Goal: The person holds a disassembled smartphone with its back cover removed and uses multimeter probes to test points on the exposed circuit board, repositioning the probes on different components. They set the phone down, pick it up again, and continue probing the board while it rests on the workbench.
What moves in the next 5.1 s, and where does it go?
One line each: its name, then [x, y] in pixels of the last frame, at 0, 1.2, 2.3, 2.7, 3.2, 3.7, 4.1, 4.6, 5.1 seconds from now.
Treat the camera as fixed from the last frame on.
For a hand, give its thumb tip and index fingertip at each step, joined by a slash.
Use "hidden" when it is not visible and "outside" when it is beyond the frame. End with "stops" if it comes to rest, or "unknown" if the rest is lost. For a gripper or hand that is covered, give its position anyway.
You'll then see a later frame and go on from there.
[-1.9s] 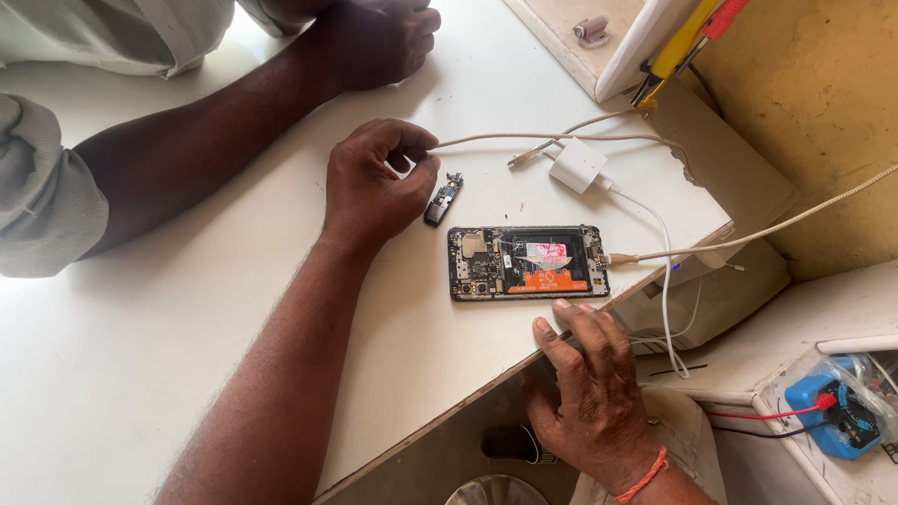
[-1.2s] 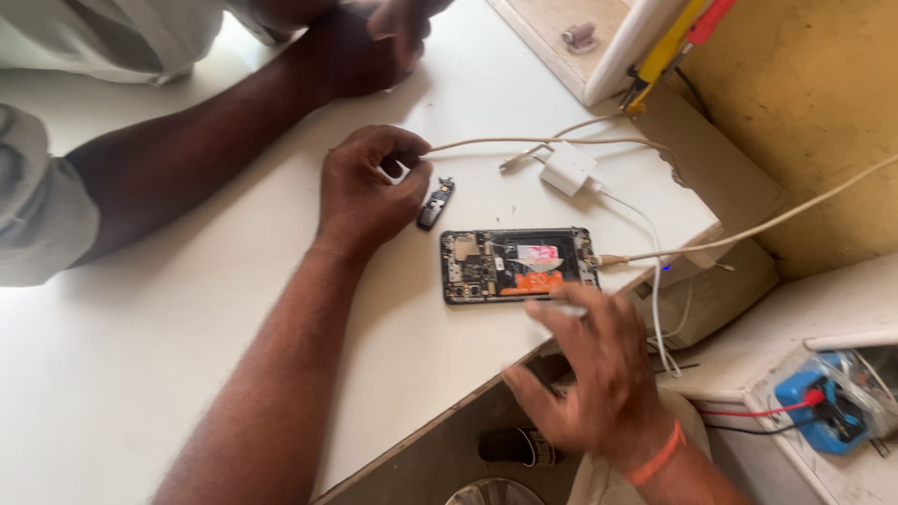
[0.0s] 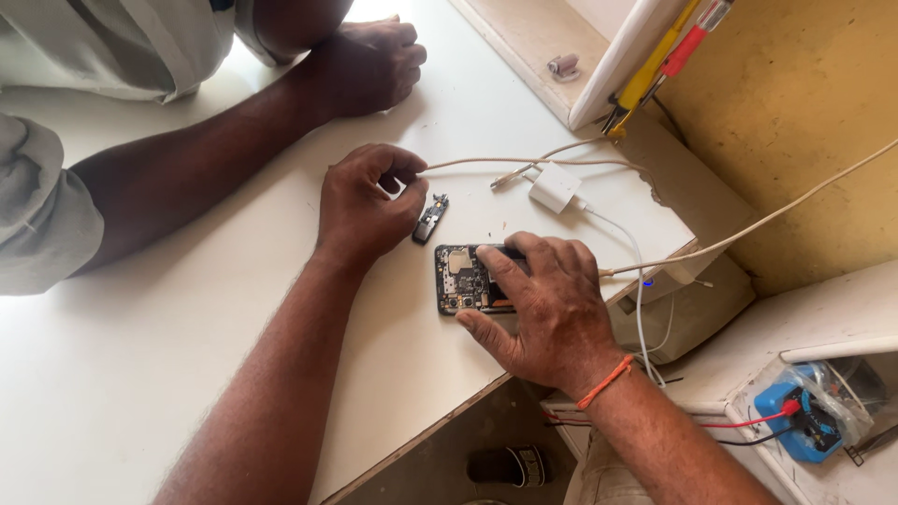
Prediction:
opened smartphone with exposed circuit board: [494, 279] [495, 275] [519, 328] [519, 311] [501, 269] [490, 269] [487, 276] [488, 278] [474, 275]
left hand: [420, 185]/[417, 173] [414, 181]/[414, 170] [466, 292]/[462, 157] [451, 205]/[432, 144] [461, 205]/[413, 147] [379, 158]/[393, 130] [384, 160]/[399, 131] [388, 182]/[408, 132] [388, 184]/[410, 133]
right hand: [465, 317]/[490, 250] [515, 319]/[509, 266] [574, 327]/[552, 326] [571, 299]/[550, 301] [536, 260]/[507, 235] [517, 258]/[494, 225] [506, 264]/[493, 233] [500, 285]/[494, 260] [473, 300]/[468, 265]

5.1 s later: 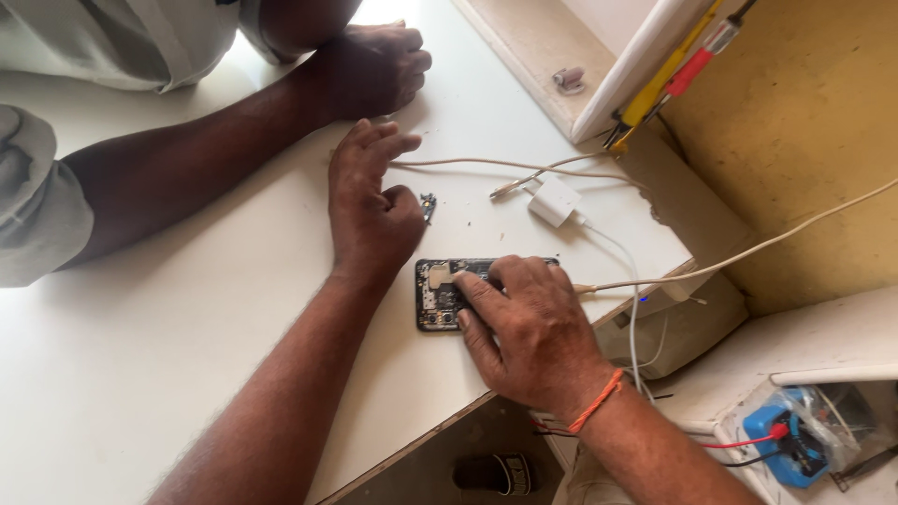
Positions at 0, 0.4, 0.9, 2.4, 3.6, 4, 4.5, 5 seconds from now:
opened smartphone with exposed circuit board: [470, 290] [496, 291] [492, 288] [515, 296] stops
right hand: [468, 316]/[465, 280] [491, 315]/[490, 265] [490, 304]/[485, 263] [495, 404]/[498, 352] [502, 399]/[499, 357] [505, 395]/[497, 355] [506, 399]/[498, 356] [504, 402]/[502, 360]

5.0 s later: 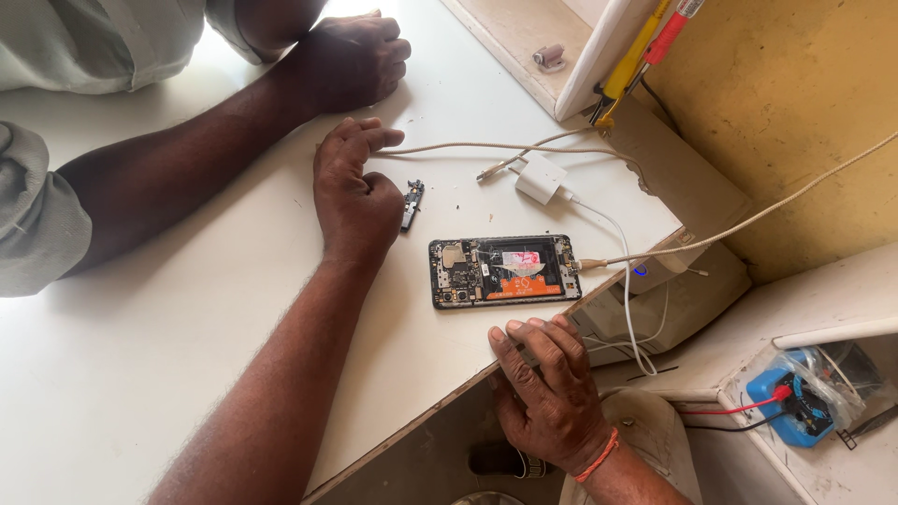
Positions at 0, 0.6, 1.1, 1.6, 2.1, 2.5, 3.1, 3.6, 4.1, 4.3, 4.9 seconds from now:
red multimeter probe with lead: [727, 411] [727, 411] [727, 411] [727, 411] [712, 407] [750, 444] [800, 484] [798, 431] outside outside [777, 477]
black multimeter probe with lead: [732, 428] [732, 428] [732, 428] [732, 428] [732, 428] [767, 439] [840, 494] [801, 470] outside outside [760, 453]
left hand: [365, 186]/[397, 144] [358, 185]/[387, 148] [356, 183]/[389, 140] [362, 181]/[391, 142] [359, 183]/[389, 143] [361, 166]/[382, 116] outside [734, 338]/[764, 367] [719, 346]/[694, 340] [724, 323]/[723, 296] [665, 470]/[722, 440]
right hand: [500, 375]/[494, 333] [510, 391]/[500, 344] [515, 397]/[500, 343] [674, 433]/[685, 456] [652, 376]/[662, 398] [710, 420]/[705, 438] [813, 437]/[791, 449] [792, 463]/[748, 463] [844, 467]/[813, 495] [875, 453]/outside [687, 441]/[654, 375]

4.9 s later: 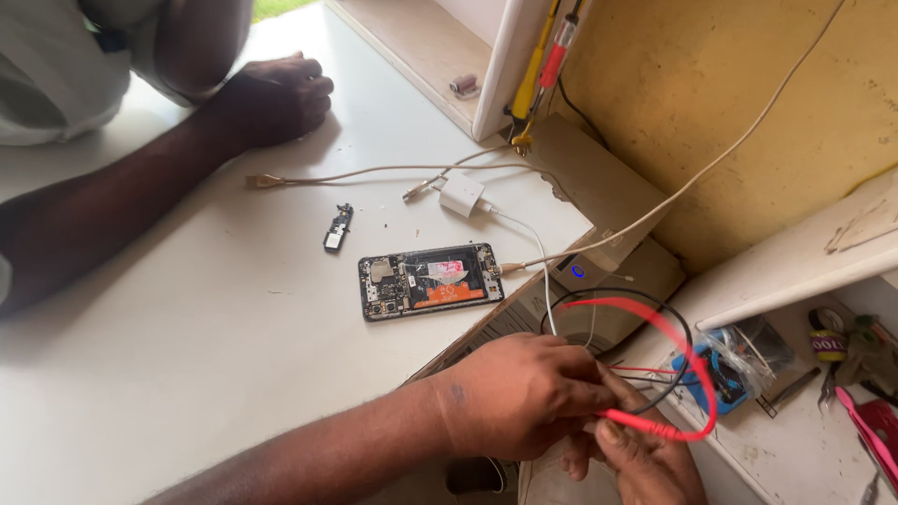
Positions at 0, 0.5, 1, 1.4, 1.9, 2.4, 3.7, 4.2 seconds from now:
opened smartphone with exposed circuit board: [431, 282] [431, 282] [431, 282] [431, 282] [451, 273] stops
red multimeter probe with lead: [638, 424] [566, 382] [523, 268] [428, 189] [416, 193] [352, 214] [357, 216] [367, 208]
black multimeter probe with lead: [631, 408] [620, 374] [686, 457] [488, 321] [478, 293] [480, 326] [450, 328] [448, 331]
left hand: [580, 445]/[624, 410] [569, 420]/[585, 397] [530, 299]/[546, 296] [445, 201]/[457, 191] [426, 213]/[430, 203] [397, 242]/[399, 233] [407, 251]/[410, 242] [403, 251]/[406, 243]
right hand: [607, 420]/[581, 365] [621, 405]/[598, 391] [736, 433]/[703, 429] [495, 370]/[475, 330] [474, 333]/[468, 309] [484, 337]/[482, 301] [431, 320]/[437, 306] [425, 317]/[429, 302]

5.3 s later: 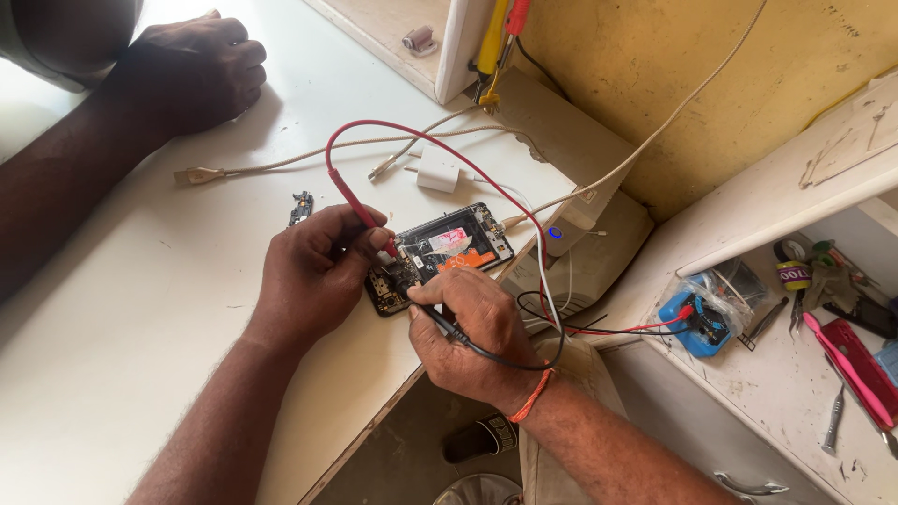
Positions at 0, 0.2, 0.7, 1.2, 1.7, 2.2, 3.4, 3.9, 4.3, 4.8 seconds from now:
black multimeter probe with lead: [439, 320] [452, 318] [458, 325] [460, 322] [459, 320] [458, 315] [455, 315] stops
right hand: [416, 311]/[421, 297] [426, 311]/[429, 296] [433, 317]/[441, 304] [432, 316]/[437, 298] [433, 314]/[436, 297] [425, 306]/[434, 290] [422, 303]/[431, 287] stops

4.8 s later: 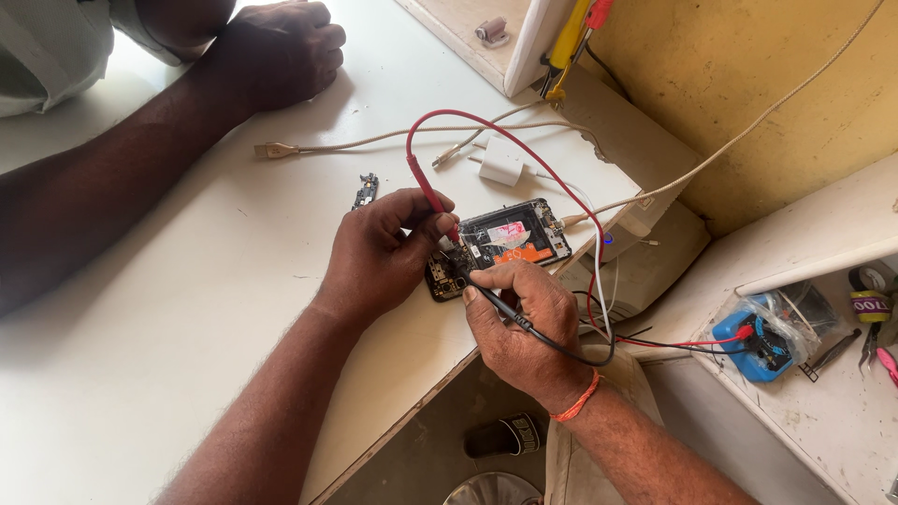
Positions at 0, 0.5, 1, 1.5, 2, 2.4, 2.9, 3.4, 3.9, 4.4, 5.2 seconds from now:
black multimeter probe with lead: [501, 306] [501, 305] [544, 314] [519, 336] [497, 330] stops
left hand: [450, 221]/[448, 211] [449, 219]/[447, 211] [449, 220]/[448, 211] [440, 209]/[442, 201] [433, 205]/[436, 188] [437, 207]/[440, 194] [436, 205]/[440, 190] [437, 215]/[440, 199] [440, 214]/[443, 201] [446, 212]/[445, 202] [452, 216]/[449, 204]
right hand: [471, 290]/[479, 278] [473, 289]/[479, 279] [515, 300]/[503, 279] [506, 337]/[493, 311] [489, 356]/[475, 341] [491, 354]/[476, 342] unknown

